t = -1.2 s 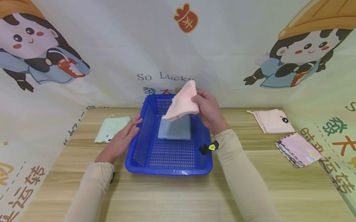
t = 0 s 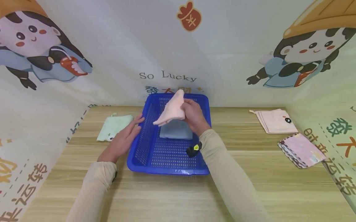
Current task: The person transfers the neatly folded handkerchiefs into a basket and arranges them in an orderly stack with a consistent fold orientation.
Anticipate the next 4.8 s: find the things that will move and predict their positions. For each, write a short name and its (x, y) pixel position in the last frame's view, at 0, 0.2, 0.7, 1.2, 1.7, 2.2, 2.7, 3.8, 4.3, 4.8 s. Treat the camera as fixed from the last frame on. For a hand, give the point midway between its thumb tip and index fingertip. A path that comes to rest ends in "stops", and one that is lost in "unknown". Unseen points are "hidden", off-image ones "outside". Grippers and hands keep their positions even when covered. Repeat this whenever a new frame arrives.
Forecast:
plain light pink handkerchief: (173, 110) (172, 112) (169, 117) (172, 121) (173, 123) (174, 124) (175, 126) stops
right hand: (177, 104) (176, 106) (174, 111) (175, 117) (182, 117) (181, 115) (181, 111) (177, 105) (189, 104) (200, 103)

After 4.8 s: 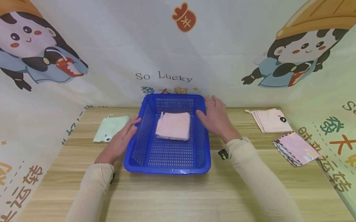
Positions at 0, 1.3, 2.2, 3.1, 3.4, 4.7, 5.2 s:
pink patterned handkerchief with striped trim: (297, 149) (297, 149) (297, 149) (297, 149) (297, 149) (291, 148) (290, 148)
right hand: (196, 103) (221, 109) (248, 113) (271, 122) (274, 125) (280, 139) (276, 140)

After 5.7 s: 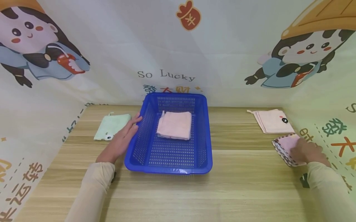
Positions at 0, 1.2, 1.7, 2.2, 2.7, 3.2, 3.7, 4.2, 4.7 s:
pink patterned handkerchief with striped trim: (293, 150) (289, 150) (287, 149) (286, 149) (285, 147) (288, 146) (290, 144) (286, 138) (276, 131)

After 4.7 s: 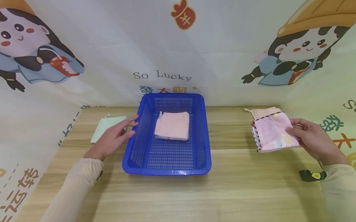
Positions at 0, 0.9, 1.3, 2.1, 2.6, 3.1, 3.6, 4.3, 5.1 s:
pink patterned handkerchief with striped trim: (275, 132) (255, 120) (244, 114) (228, 108) (220, 106) (213, 103) (201, 102) (188, 101) (176, 102)
right hand: (272, 125) (254, 112) (244, 106) (229, 101) (222, 99) (215, 97) (204, 96) (193, 96) (181, 99)

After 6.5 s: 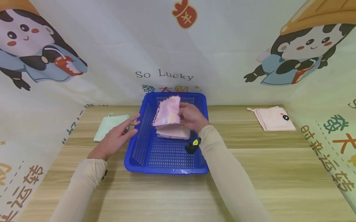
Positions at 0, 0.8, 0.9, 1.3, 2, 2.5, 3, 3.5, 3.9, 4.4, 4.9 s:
pink patterned handkerchief with striped trim: (169, 112) (171, 119) (172, 120) stops
right hand: (172, 109) (175, 117) (175, 116) (179, 112) (176, 102) (182, 100) (197, 99) (213, 102) (222, 104) (226, 107) (236, 106)

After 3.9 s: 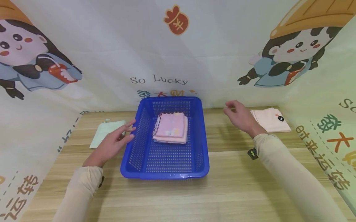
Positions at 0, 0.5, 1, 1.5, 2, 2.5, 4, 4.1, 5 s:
pale pink handkerchief with cartoon eye: (270, 120) (270, 120) (270, 120) (270, 120) (270, 120) (270, 120) (262, 122) (262, 122) (263, 125)
right hand: (218, 106) (221, 110) (232, 108) (243, 109) (251, 110) (255, 113) (255, 122) (255, 122) (260, 127)

